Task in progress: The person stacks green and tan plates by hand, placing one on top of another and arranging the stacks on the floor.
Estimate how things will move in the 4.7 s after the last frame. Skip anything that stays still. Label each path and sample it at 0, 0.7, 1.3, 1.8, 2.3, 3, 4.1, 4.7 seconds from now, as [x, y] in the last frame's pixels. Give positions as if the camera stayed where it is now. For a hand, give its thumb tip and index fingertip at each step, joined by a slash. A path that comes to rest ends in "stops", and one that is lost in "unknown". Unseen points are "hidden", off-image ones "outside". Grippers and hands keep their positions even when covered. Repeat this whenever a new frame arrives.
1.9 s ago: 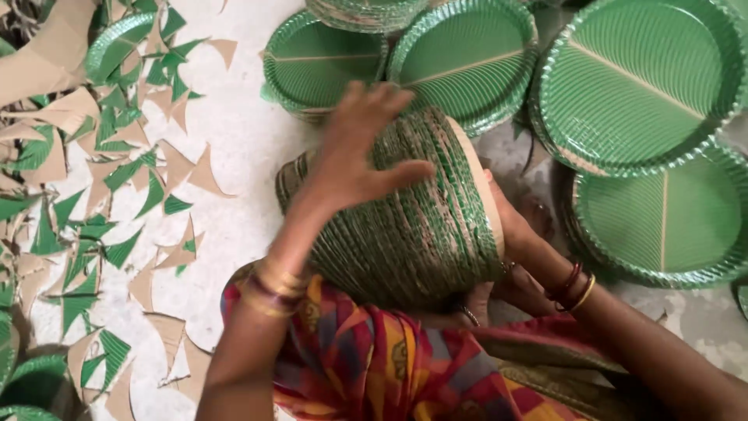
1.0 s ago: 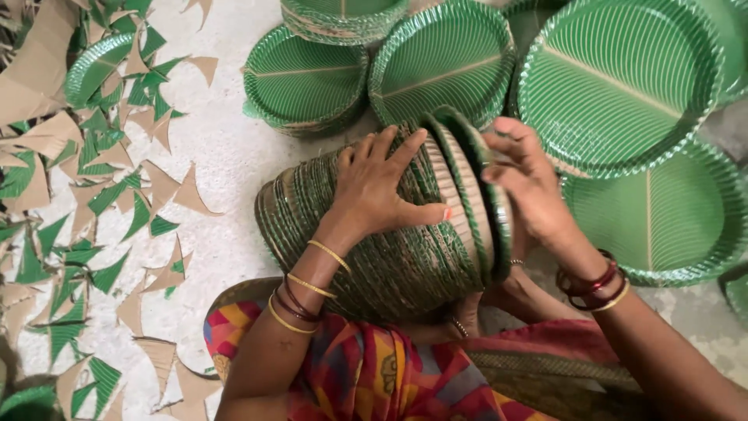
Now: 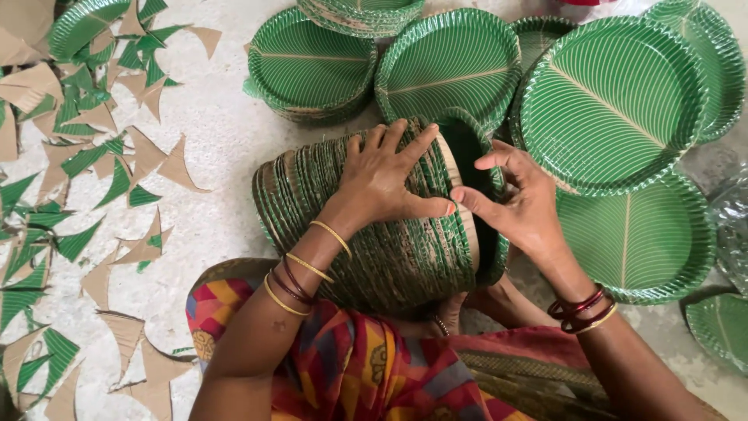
small bunch of green leaf-print plates: [489, 199] [474, 198] stops
right hand: [461, 193]/[481, 165] [452, 188]/[468, 169] [472, 186]/[462, 173] [476, 185]/[477, 168] [447, 189]/[467, 174] [447, 191]/[463, 176] [452, 183]/[460, 176] [460, 195]/[461, 178]

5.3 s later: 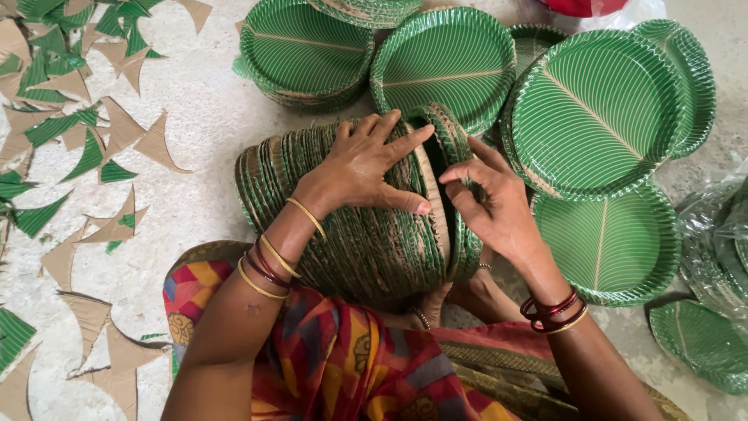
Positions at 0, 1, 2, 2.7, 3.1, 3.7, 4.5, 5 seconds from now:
large stack of green and tan plates: [344, 208] [340, 209] [338, 209] [336, 210] [334, 208] stops
left hand: [422, 219]/[429, 128] [419, 221]/[432, 128] [418, 225]/[429, 125] [418, 226]/[428, 125] [416, 226]/[430, 129] [416, 227]/[428, 124] [408, 231]/[422, 127] [398, 220]/[396, 155]
right hand: [453, 190]/[447, 182] [437, 188]/[447, 182] [458, 202]/[455, 186] [444, 187]/[456, 178] [427, 195]/[438, 180] [427, 191]/[438, 176] [419, 202]/[435, 183] [461, 185]/[465, 156]

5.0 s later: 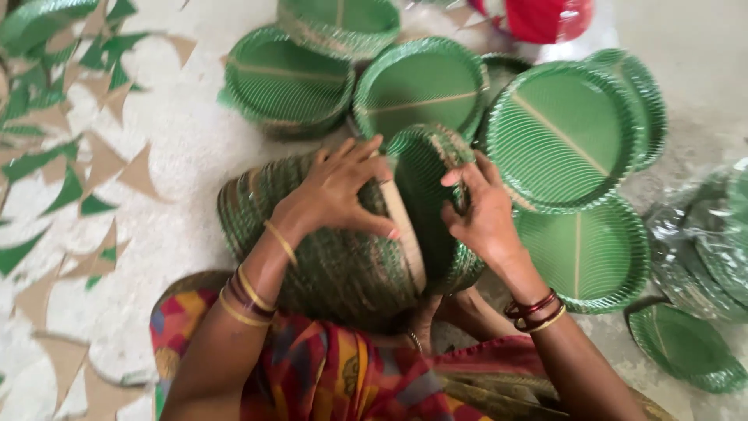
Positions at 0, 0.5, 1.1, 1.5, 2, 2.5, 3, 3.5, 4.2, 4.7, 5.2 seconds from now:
large stack of green and tan plates: [321, 232] [298, 237] [311, 217] [326, 237] [328, 233] [322, 234] [323, 234] [320, 234] [314, 236] [310, 233] [309, 232]
small bunch of green leaf-print plates: [442, 208] [552, 36] [470, 0] hidden hidden hidden [491, 49] stops
small bunch of green leaf-print plates: hidden hidden hidden hidden [438, 209] [438, 208] [438, 213] [432, 216] [417, 217] stops
left hand: [388, 239]/[385, 177] [376, 247]/[370, 189] [391, 240]/[386, 176] [412, 248]/[407, 164] [406, 252]/[399, 146] [405, 256]/[398, 142] [403, 258]/[392, 149] [398, 262]/[393, 144] [396, 259]/[387, 142] stops
right hand: [447, 206]/[451, 178] [711, 49]/[714, 41] [526, 43]/[527, 32] [442, 201]/[440, 166] [460, 195]/[445, 184] [447, 213]/[441, 186] [436, 207]/[430, 188] [411, 215]/[416, 197] [413, 211]/[401, 204] [429, 207]/[424, 191] [390, 220]/[399, 200]

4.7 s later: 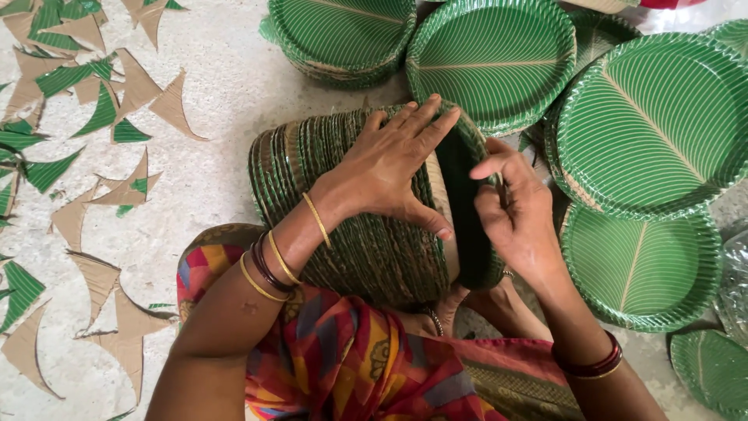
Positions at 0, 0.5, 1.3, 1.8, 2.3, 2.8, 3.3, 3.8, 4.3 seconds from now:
left hand: [440, 245]/[450, 109] [439, 246]/[447, 109] [436, 249]/[446, 111] [435, 249]/[445, 111] [427, 245]/[450, 109] [428, 249]/[453, 112] stops
right hand: [487, 194]/[484, 174] [441, 203]/[455, 182] [445, 201]/[450, 178] [436, 202]/[447, 186] [463, 199]/[453, 189] [478, 197]/[473, 176] [436, 215]/[454, 186] [469, 205]/[465, 178] [455, 204]/[460, 194]

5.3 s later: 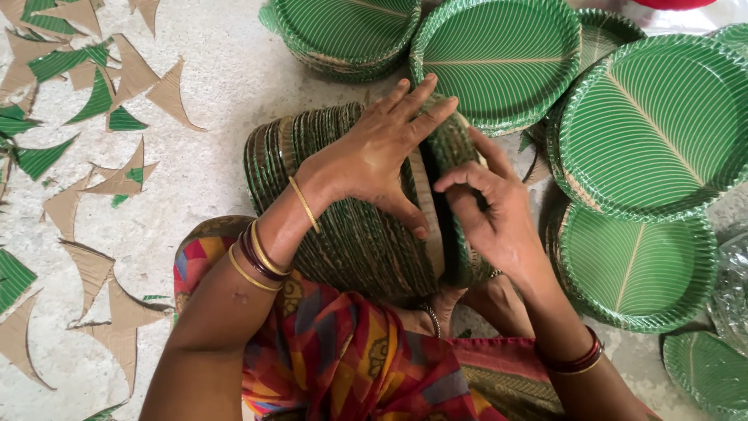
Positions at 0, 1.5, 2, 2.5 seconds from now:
small bunch of green leaf-print plates: [463, 194] [469, 189] [653, 24] outside
left hand: [419, 241]/[454, 102] [392, 173]/[429, 121] [386, 164]/[387, 152] [386, 181]/[394, 177]
right hand: [458, 197]/[444, 182] [469, 198]/[462, 164] outside outside

